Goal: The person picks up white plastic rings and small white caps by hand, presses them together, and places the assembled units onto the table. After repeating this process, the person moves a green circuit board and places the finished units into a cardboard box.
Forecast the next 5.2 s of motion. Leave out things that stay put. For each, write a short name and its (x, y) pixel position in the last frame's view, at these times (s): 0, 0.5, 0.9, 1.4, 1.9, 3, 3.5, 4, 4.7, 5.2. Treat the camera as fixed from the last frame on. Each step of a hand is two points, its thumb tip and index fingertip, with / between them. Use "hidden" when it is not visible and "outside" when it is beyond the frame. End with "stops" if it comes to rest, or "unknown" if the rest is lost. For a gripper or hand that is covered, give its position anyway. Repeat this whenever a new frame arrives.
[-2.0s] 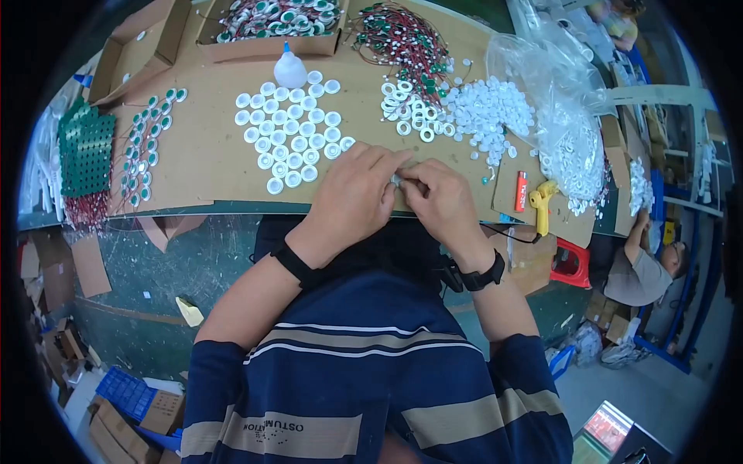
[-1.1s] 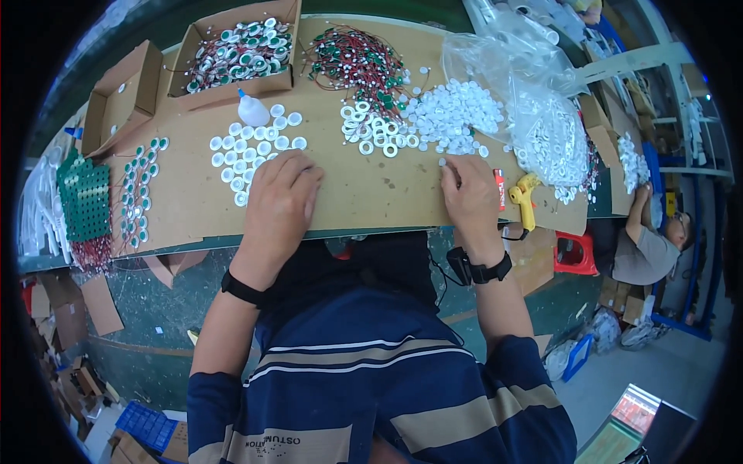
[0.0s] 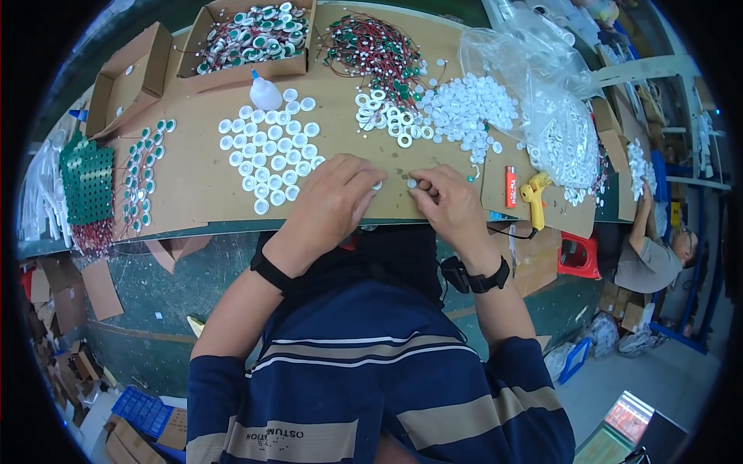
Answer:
white plastic ring: (377, 184) (378, 184) (378, 187) (378, 189) (376, 188) (333, 164) (311, 143) (310, 140) hidden hidden
small white cap: (411, 182) (409, 184) (385, 184) (380, 188) (377, 188) hidden hidden hidden hidden hidden
left hand: (369, 196)/(380, 177) (370, 198)/(387, 166) (370, 193)/(387, 163) (369, 192)/(388, 161) (367, 191)/(386, 162) (330, 171)/(342, 152) (313, 148)/(321, 126) (313, 146)/(319, 124) (332, 178)/(345, 170) (345, 177)/(355, 162)
right hand: (415, 193)/(412, 176) (411, 192)/(407, 178) (389, 189)/(385, 176) (390, 190)/(380, 180) (387, 190)/(378, 178) (449, 329)/(445, 332) (369, 357)/(353, 360) (373, 362)/(361, 365) (411, 357)/(400, 354) (461, 274)/(457, 266)

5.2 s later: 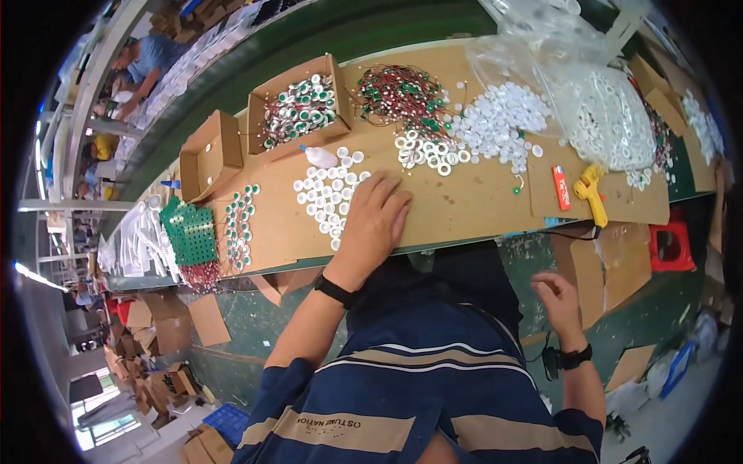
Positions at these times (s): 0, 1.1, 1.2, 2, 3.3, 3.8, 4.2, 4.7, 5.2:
white plastic ring: hidden (440, 182) (440, 182) (422, 212) (425, 216) hidden hidden hidden hidden
small white cap: hidden hidden hidden (470, 201) (428, 215) hidden hidden hidden hidden
left hand: (404, 210)/(408, 196) (443, 215)/(451, 190) (443, 213)/(451, 189) (421, 224)/(425, 199) (423, 223)/(429, 189) (421, 221)/(427, 188) (420, 221)/(425, 187) (421, 221)/(427, 185) (424, 221)/(430, 183)
right hand: (537, 286)/(534, 279) (476, 193)/(476, 186) (477, 194)/(476, 186) (475, 211)/(470, 196) (437, 218)/(427, 206) (436, 218)/(422, 207) (437, 218)/(423, 208) stops

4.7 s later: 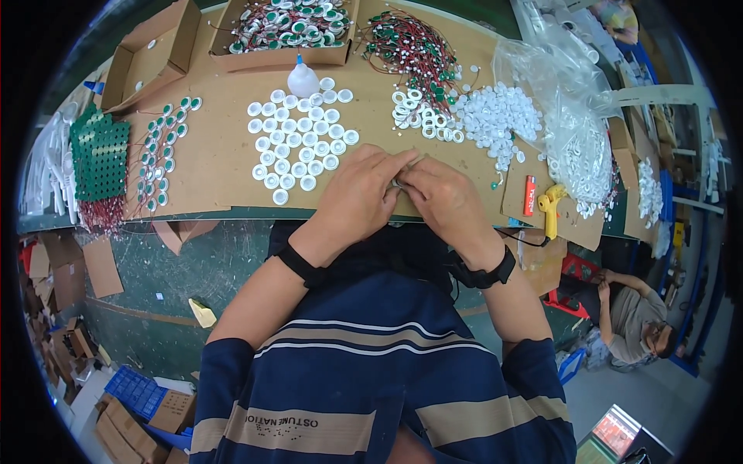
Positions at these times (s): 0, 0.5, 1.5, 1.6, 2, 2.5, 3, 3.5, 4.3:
small white cap: hidden hidden hidden hidden hidden hidden (482, 157) (465, 162) (440, 187)
left hand: (391, 188)/(414, 153) (393, 188)/(417, 152) (388, 190)/(400, 173) (376, 181)/(386, 169) (367, 167)/(378, 151) (421, 182)/(439, 159) (398, 193)/(412, 181) (395, 191)/(408, 181) (385, 189)/(408, 164)
right hand: (408, 189)/(399, 175) (408, 190)/(400, 180) (450, 173)/(447, 164) (463, 165)/(462, 155) (446, 149)/(448, 143) (444, 174)/(446, 167) (485, 159)/(489, 151) (465, 164)/(473, 155) (444, 195)/(443, 179)

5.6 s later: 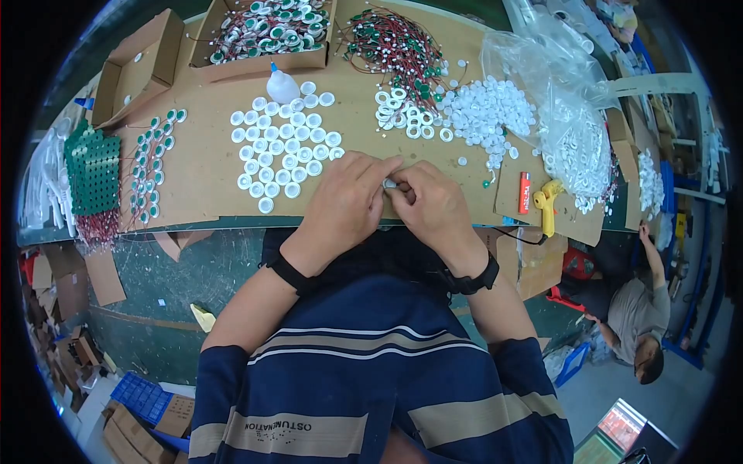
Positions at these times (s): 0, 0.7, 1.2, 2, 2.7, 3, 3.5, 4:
white plastic ring: (388, 183) (386, 183) (387, 185) (355, 162) stops
small white cap: (391, 183) (388, 183) (388, 182) (422, 181) hidden hidden hidden hidden
small white cap: (462, 161) (462, 161) (462, 161) (462, 161) (452, 159) (461, 166) (446, 158) hidden
left hand: (374, 191)/(398, 160) (377, 187)/(399, 159) (378, 189)/(399, 159) (350, 174)/(361, 162) (383, 195)/(400, 182) (357, 183)/(370, 167) (394, 193)/(410, 178) (429, 195)/(444, 170)
right hand: (393, 189)/(394, 178) (395, 188)/(394, 178) (397, 186)/(395, 178) (461, 181)/(462, 172) (455, 164)/(457, 154) (462, 167)/(463, 159) (459, 159)/(459, 146) (454, 171)/(453, 154)

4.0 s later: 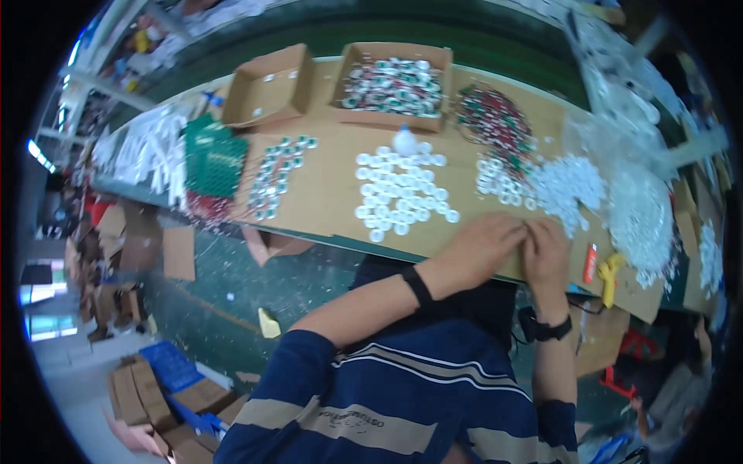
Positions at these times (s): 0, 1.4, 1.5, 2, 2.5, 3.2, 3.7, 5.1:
left hand: (507, 254)/(522, 233) (496, 250)/(505, 243) (498, 253)/(506, 245) (494, 248)/(504, 238) (499, 232)/(518, 208) (479, 242)/(494, 222) (475, 242)/(496, 218) (476, 241)/(494, 212)
right hand: (531, 235)/(532, 220) (521, 221)/(520, 208) (527, 218)/(527, 205) (522, 238)/(523, 227) (513, 243)/(515, 234) (515, 241)/(516, 230) (506, 241)/(508, 229) (489, 241)/(487, 231)

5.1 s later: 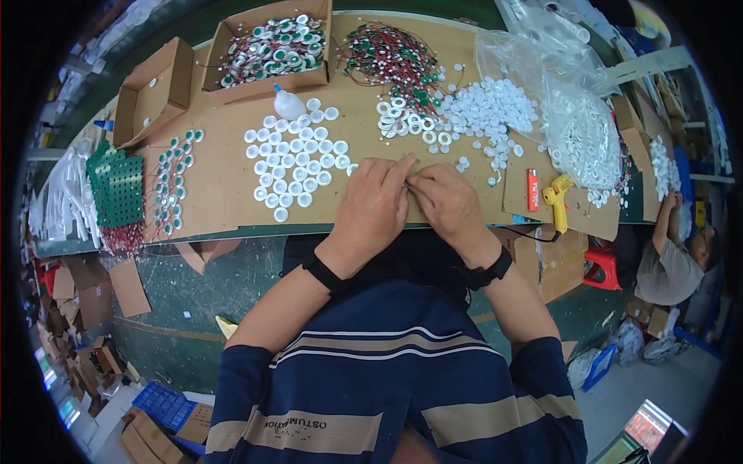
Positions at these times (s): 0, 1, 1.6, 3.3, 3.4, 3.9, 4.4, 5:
left hand: (399, 191)/(410, 156) (401, 190)/(412, 156) (400, 189)/(410, 177) (379, 138)/(374, 105) (381, 147)/(380, 111) (402, 177)/(404, 143) (398, 182)/(407, 152) (397, 183)/(408, 158)
right hand: (413, 189)/(407, 178) (417, 185)/(413, 174) (440, 160)/(438, 149) (414, 136)/(396, 116) (411, 130)/(394, 111) (407, 130)/(387, 108) (420, 130)/(402, 118) (421, 124)/(405, 118)

